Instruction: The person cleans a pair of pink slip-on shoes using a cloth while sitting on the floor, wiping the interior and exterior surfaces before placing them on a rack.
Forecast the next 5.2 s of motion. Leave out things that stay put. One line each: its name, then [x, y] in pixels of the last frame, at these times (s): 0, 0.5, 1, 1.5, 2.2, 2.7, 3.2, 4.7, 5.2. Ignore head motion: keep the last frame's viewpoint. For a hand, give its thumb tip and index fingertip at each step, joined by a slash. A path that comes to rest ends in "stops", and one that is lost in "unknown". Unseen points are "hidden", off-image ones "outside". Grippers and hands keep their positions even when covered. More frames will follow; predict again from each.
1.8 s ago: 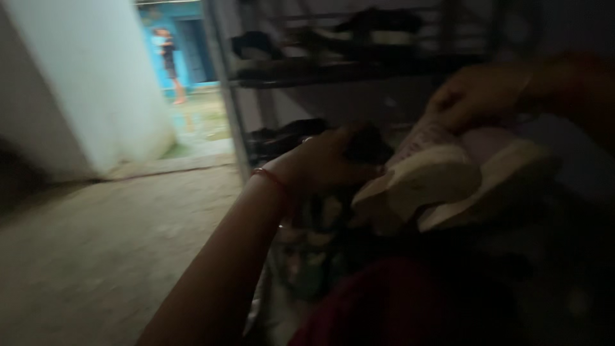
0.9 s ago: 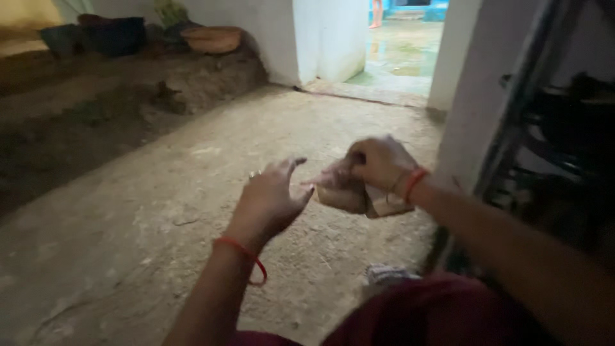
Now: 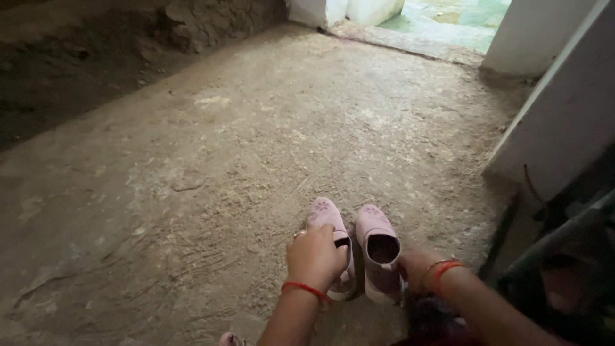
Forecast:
pink slip-on shoe: [332, 240] [340, 256] [340, 256] [340, 256] [338, 246] [335, 240] [335, 236] [327, 231] [327, 231]
pink slip-on shoe: [379, 253] [382, 256] [382, 256] [382, 256] [382, 256] [382, 256] [382, 256] [369, 241] [374, 244]
grey patterned cloth: [424, 285] [421, 290] [417, 295] [391, 248] [408, 225] [410, 223] [372, 221] [401, 256] [412, 267]
left hand: [344, 249]/[330, 239] [332, 334]/[322, 326] outside outside [357, 265]/[344, 260] [338, 209]/[346, 220] [334, 204]/[343, 212] [382, 273]/[376, 255] [371, 274]/[363, 272]
right hand: [412, 285]/[405, 278] [425, 309]/[410, 291] [426, 315]/[414, 287] [393, 253]/[397, 224] [404, 222]/[409, 205] [394, 207]/[392, 194] [365, 228]/[369, 209] [382, 243]/[383, 219] [388, 257]/[392, 238]

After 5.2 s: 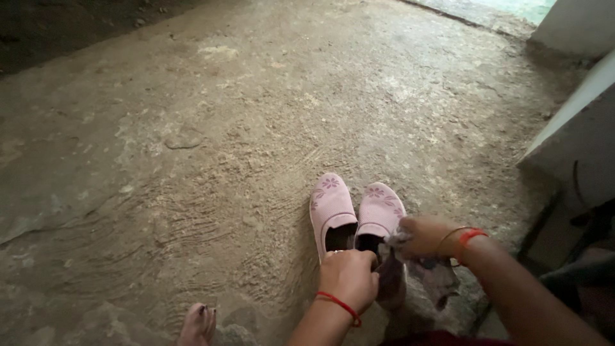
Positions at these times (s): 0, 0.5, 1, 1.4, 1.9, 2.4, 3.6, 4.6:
pink slip-on shoe: [381, 235] [380, 236] [378, 238] [378, 238] [381, 239] [385, 246] [374, 275] [375, 276]
grey patterned cloth: [418, 264] [419, 259] [419, 250] [404, 253] [397, 200] [376, 220] [372, 244] [369, 244]
left hand: [379, 276]/[370, 273] [379, 275]/[370, 273] [369, 273]/[370, 272] [370, 263]/[366, 265] [367, 266]/[362, 264] [371, 264]/[368, 262] [344, 249]/[346, 255] [343, 248]/[345, 255]
right hand: [399, 257]/[405, 234] [405, 249]/[410, 231] [401, 236]/[402, 217] [390, 235]/[400, 220] [395, 198]/[398, 181] [373, 243]/[377, 206] [370, 255]/[365, 239] [367, 254]/[361, 241]

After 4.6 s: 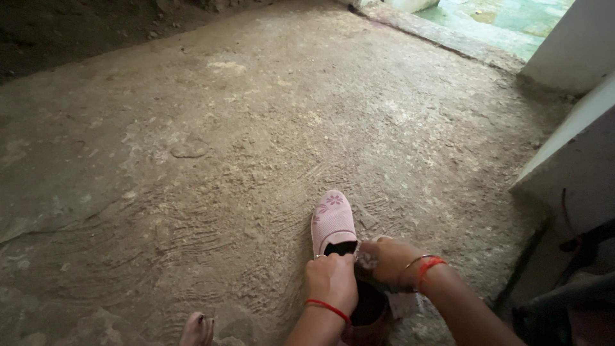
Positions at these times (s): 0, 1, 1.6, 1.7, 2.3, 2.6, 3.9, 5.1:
pink slip-on shoe: [373, 293] [379, 296] [370, 297] [371, 296] [382, 285] [374, 271] [367, 276] [365, 282]
grey patterned cloth: [369, 260] [371, 253] [366, 263] [363, 261] [395, 270] [412, 267] [384, 243] [376, 251]
left hand: [344, 262]/[346, 270] [348, 270]/[346, 273] [359, 276]/[352, 252] [358, 267]/[351, 255] [362, 268]/[359, 239] [362, 253]/[372, 225] [357, 261]/[338, 256] [354, 258]/[341, 255]
right hand: [368, 270]/[361, 257] [376, 264]/[368, 250] [368, 274]/[358, 258] [365, 266]/[354, 257] [391, 253]/[383, 238] [404, 245]/[396, 223] [387, 246]/[382, 234] [380, 251]/[369, 232]

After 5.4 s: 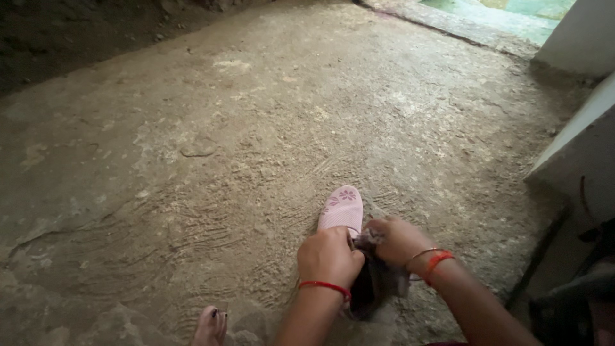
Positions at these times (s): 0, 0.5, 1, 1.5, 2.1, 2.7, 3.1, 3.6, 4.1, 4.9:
pink slip-on shoe: [370, 277] [371, 273] [375, 269] [375, 261] [380, 250] [375, 247] [376, 249] stops
grey patterned cloth: [380, 252] [397, 258] [392, 260] [374, 237] [398, 274] [392, 264] [389, 264] [397, 275] [385, 271] [406, 258]
left hand: [357, 253]/[346, 249] [354, 251]/[346, 247] [358, 250]/[350, 248] [350, 252]/[348, 253] [374, 279]/[369, 276] [371, 265]/[367, 264] [368, 268]/[365, 267] [370, 292]/[361, 273] [363, 298]/[358, 277] [353, 273]/[354, 277]
right hand: [382, 246]/[369, 232] [397, 243]/[395, 228] [391, 243]/[386, 225] [383, 242]/[374, 226] [387, 254]/[394, 242] [386, 247]/[391, 238] [386, 242]/[388, 227] [388, 247]/[396, 237] [385, 256]/[386, 240] [399, 242]/[398, 220]

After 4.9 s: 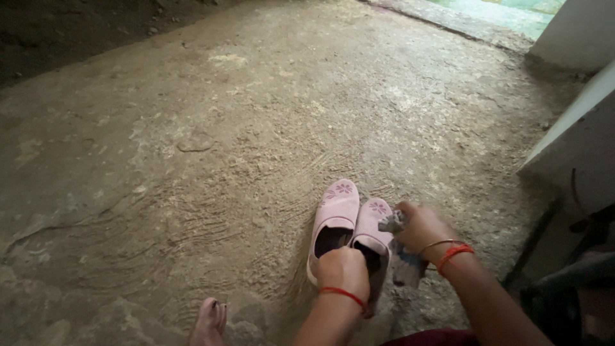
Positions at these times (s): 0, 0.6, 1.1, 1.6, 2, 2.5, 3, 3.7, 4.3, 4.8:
pink slip-on shoe: [372, 245] [391, 256] [394, 257] [379, 260] [378, 261] [379, 271] [376, 274] [370, 278] [375, 275] [368, 270]
grey patterned cloth: [404, 250] [354, 243] [363, 253] [406, 251] [403, 246] [380, 262] [373, 252] [379, 252] [381, 238] [390, 252]
left hand: [350, 266]/[352, 269] [355, 290]/[350, 274] [353, 281]/[347, 271] [363, 267]/[345, 257] [358, 258]/[350, 258] [351, 274]/[346, 270] [350, 275]/[347, 270] [343, 268]/[344, 266] [371, 264]/[358, 265] [358, 280]/[351, 273]
right hand: [397, 235]/[396, 212] [360, 238]/[347, 231] [370, 250]/[350, 244] [413, 226]/[408, 213] [399, 227]/[389, 217] [378, 250]/[355, 242] [366, 249]/[367, 231] [371, 247]/[374, 228] [371, 248]/[381, 228] [385, 239]/[374, 229]

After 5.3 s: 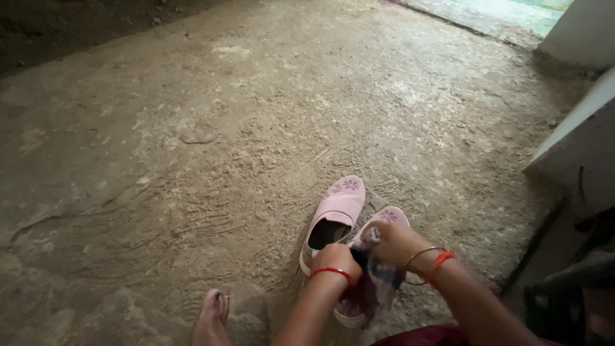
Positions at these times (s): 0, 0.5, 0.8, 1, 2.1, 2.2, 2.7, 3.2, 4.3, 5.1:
pink slip-on shoe: [333, 223] [333, 223] [333, 223] [333, 223] [367, 210] [366, 213] [391, 220] [373, 237] [372, 235] [375, 239]
pink slip-on shoe: [371, 264] [372, 268] [372, 265] [371, 266] [386, 294] stops
grey patterned cloth: [381, 264] [382, 271] [371, 268] [367, 259] [399, 200] [392, 203] [404, 190] [384, 232] [396, 247] [389, 224]
left hand: [353, 268]/[346, 263] [353, 273]/[347, 266] [346, 281]/[342, 268] [349, 275]/[346, 267] [368, 213]/[374, 214] [372, 209]/[378, 207] [373, 187]/[380, 203] [354, 200]/[366, 208] [356, 208]/[362, 216] [363, 214]/[370, 224]
right hand: [370, 249]/[362, 235] [370, 254]/[372, 239] [371, 265]/[362, 245] [379, 260]/[375, 241] [394, 205]/[397, 187] [387, 206]/[390, 186] [403, 201]/[400, 174] [385, 242]/[371, 219] [400, 255]/[385, 251] [392, 227]/[380, 226]

